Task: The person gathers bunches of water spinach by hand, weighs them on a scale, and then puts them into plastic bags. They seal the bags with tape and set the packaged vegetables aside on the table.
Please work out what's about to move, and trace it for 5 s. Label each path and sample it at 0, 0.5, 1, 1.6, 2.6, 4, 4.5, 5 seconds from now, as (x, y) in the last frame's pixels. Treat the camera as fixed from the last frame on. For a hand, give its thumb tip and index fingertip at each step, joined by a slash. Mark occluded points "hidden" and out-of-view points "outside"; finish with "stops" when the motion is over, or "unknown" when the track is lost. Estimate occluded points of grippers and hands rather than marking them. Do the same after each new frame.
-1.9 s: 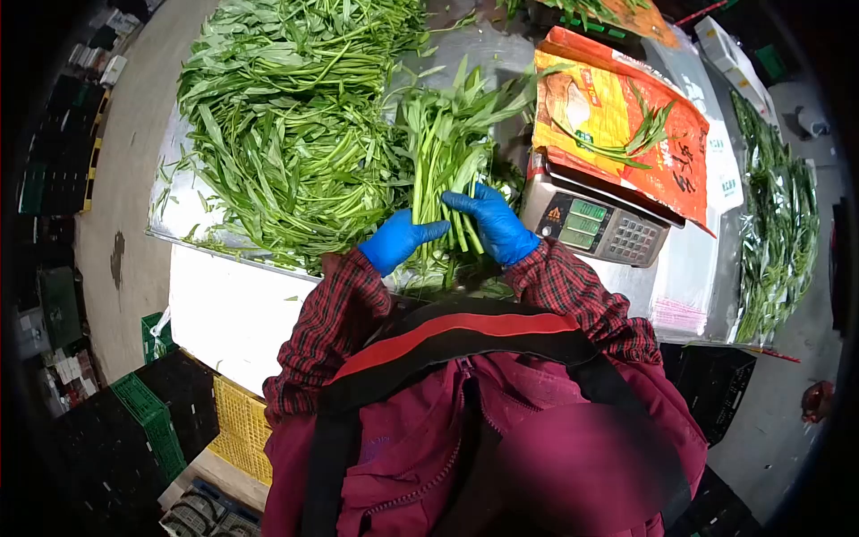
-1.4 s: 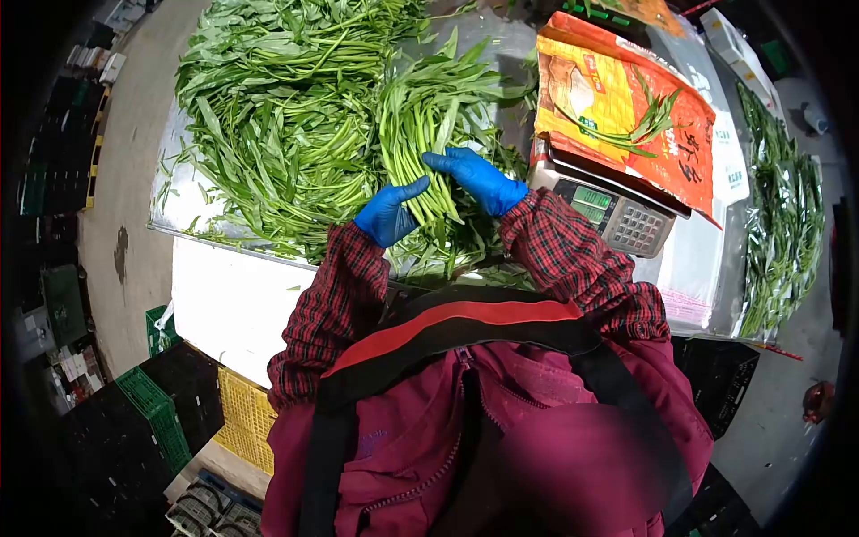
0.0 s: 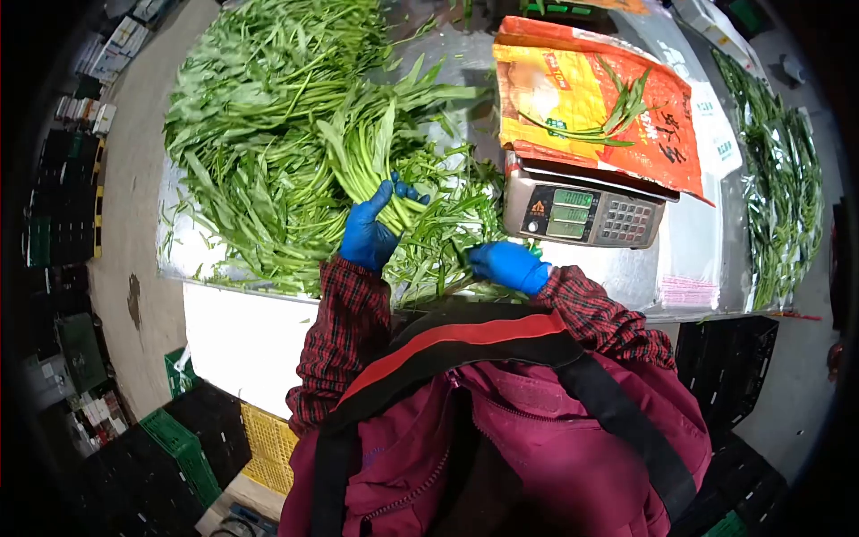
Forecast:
bunch of water spinach: (372, 148) (612, 35) (609, 112) stops
bunch of water spinach: hidden hidden hidden (254, 262) (254, 262) (370, 163) (346, 155) (343, 165)
left hand: (383, 184)/(396, 178) (563, 88)/(566, 68) (511, 173)/(512, 136) (312, 303)/(309, 295) (308, 297)/(308, 290) (391, 216)/(389, 200) (396, 218)/(383, 190) (371, 202)/(373, 183)
right hand: (473, 274)/(472, 265) (485, 268)/(486, 263) (463, 276)/(462, 264) (315, 262)/(315, 254) (315, 260)/(313, 226) (394, 212)/(395, 198) (377, 184)/(369, 171) (356, 166)/(354, 167)

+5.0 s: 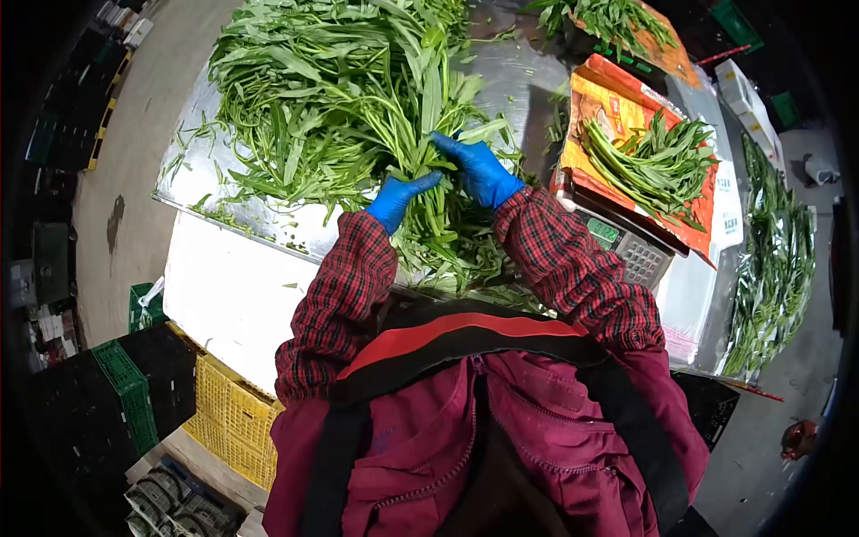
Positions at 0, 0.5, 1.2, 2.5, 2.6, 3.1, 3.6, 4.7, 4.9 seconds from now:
bunch of water spinach: (421, 132) (425, 137) (492, 140) (541, 109) (549, 109) (525, 123) (534, 120) (555, 129) (541, 121)
left hand: (438, 177)/(436, 160) (442, 180)/(444, 167) (438, 207)/(413, 157) (438, 160)/(433, 141) (424, 161)/(423, 145) (454, 162)/(482, 156) (369, 175)/(361, 167) (457, 148)/(456, 139) (472, 196)/(467, 172)
right hand: (435, 137)/(427, 138) (463, 134)/(452, 132) (508, 104)/(495, 104) (552, 102)/(542, 106) (562, 111)/(550, 107) (540, 95)/(527, 93) (565, 94)/(560, 100) (574, 104)/(567, 126) (555, 92)/(547, 100)

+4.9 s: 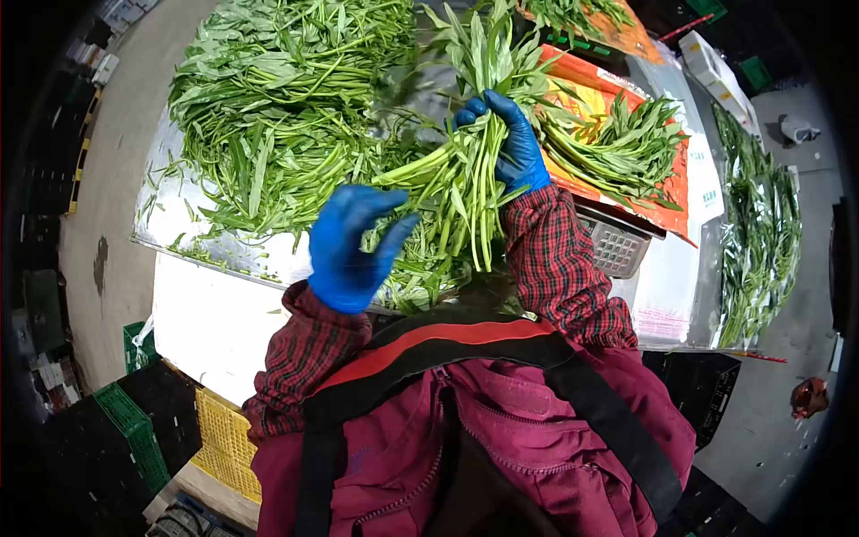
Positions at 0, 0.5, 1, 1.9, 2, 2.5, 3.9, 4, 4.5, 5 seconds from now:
bunch of water spinach: (481, 128) (480, 99) (455, 100) (449, 133) (446, 137) (454, 132) (428, 162) (437, 165) (412, 165) (437, 153)
left hand: (411, 219)/(401, 196) (443, 296)/(448, 283) (465, 229)/(479, 225) (347, 201)/(331, 166) (376, 197)/(371, 182) (313, 173)/(314, 167) (439, 239)/(444, 221) (450, 249)/(450, 231) (416, 239)/(421, 223) (426, 249)/(422, 233)
right hand: (495, 94)/(486, 104) (498, 70)/(484, 75) (465, 76)/(445, 82) (463, 96)/(447, 102) (454, 105)/(434, 110) (463, 104)/(448, 103) (475, 155)/(438, 168) (475, 206)/(448, 207) (443, 213)/(430, 206) (435, 209)/(433, 204)

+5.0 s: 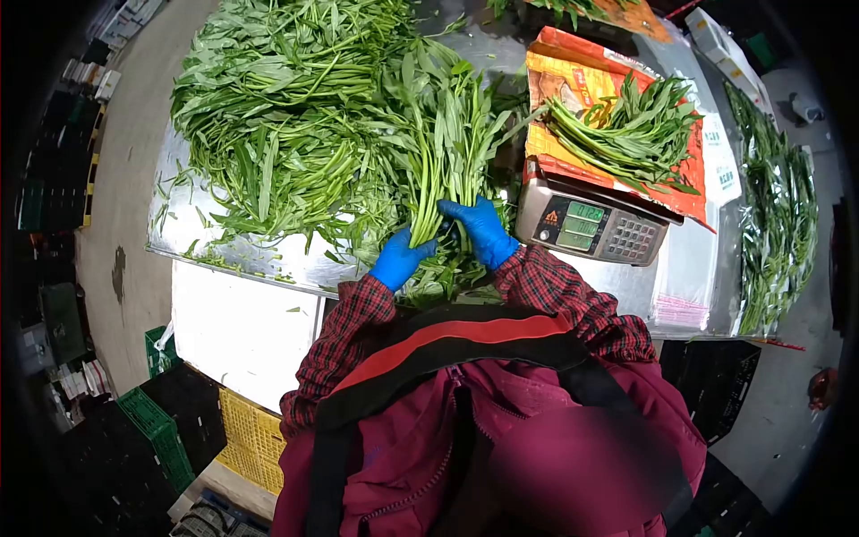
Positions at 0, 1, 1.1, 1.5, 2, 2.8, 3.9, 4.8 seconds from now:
bunch of water spinach: (443, 145) (423, 148) (412, 141) (411, 142) (417, 139) outside (620, 118) (620, 118)
left hand: (436, 244)/(433, 227) (435, 222)/(442, 206) (426, 213)/(437, 198) (433, 202)/(446, 186) (447, 216)/(448, 196) (537, 88)/(520, 56) (380, 262)/(375, 250) (238, 273)/(219, 272)
right hand: (443, 203)/(441, 198) (436, 183)/(426, 207) (458, 173)/(431, 188) (475, 186)/(458, 190) (448, 226)/(438, 221) (489, 278)/(481, 269) (434, 221)/(427, 209) (335, 186)/(314, 165)

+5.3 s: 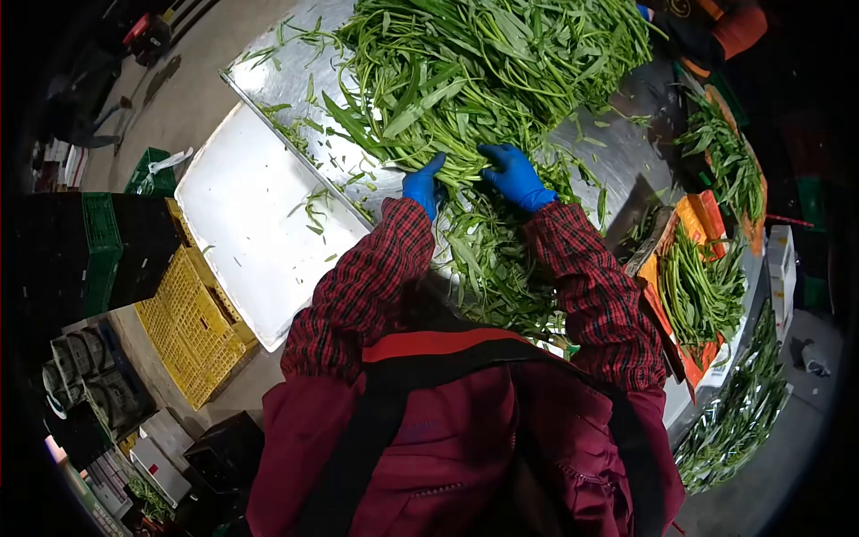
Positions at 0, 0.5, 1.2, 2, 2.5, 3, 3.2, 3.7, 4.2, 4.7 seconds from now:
bunch of water spinach: (423, 132) (427, 129) (403, 134) (330, 85) outside outside (632, 151) (624, 204) (600, 229) (617, 222)
left hand: (441, 156)/(438, 157) (459, 167)/(446, 162) (430, 179)/(428, 172) (288, 139)/(285, 120) (158, 54)/(162, 42) (465, 91)/(462, 49) (556, 221)/(558, 169) (583, 268)/(576, 226) (581, 266)/(578, 187) (489, 186)/(491, 177)
right hand: (484, 172)/(483, 147) (475, 175)/(473, 156) (474, 160)/(475, 148) (445, 174)/(435, 158) (445, 174)/(433, 158) (523, 213)/(527, 125) (654, 212)/(622, 173) (641, 244)/(621, 223) (618, 227)/(605, 209) (637, 234)/(625, 220)

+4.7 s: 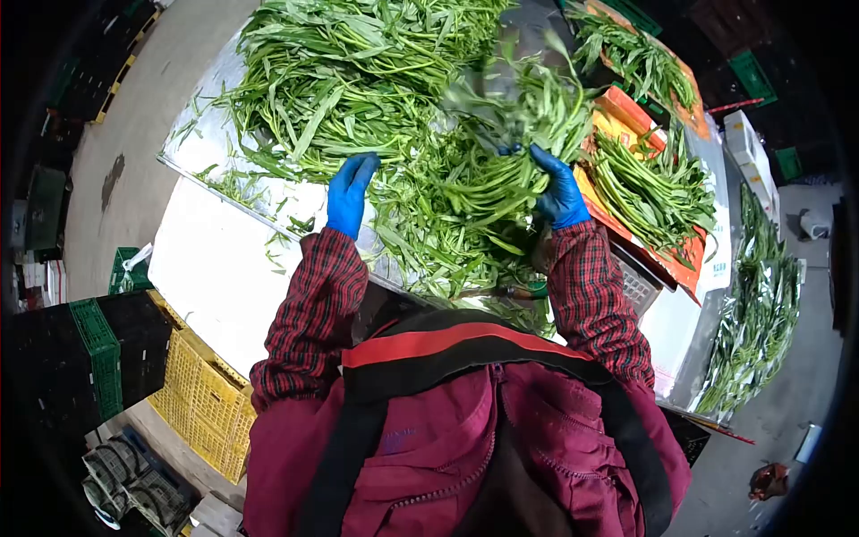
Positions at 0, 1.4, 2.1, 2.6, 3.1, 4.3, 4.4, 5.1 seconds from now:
bunch of water spinach: (517, 148) (597, 150) (527, 151) (523, 137) (519, 127) (510, 68) (506, 70) (490, 74)
left hand: (371, 161)/(375, 155) (460, 185)/(463, 172) (437, 172)/(440, 158) (377, 179)/(384, 180) (439, 197)/(436, 208) (427, 249)/(424, 242) (409, 238)/(400, 217) (425, 156)/(426, 151)
right hand: (536, 149)/(521, 142) (564, 195)/(553, 183) (569, 135)/(548, 124) (564, 108)/(545, 95) (558, 88)/(540, 75) (556, 35)/(533, 29) (554, 35)/(530, 29) (541, 37)/(517, 30)

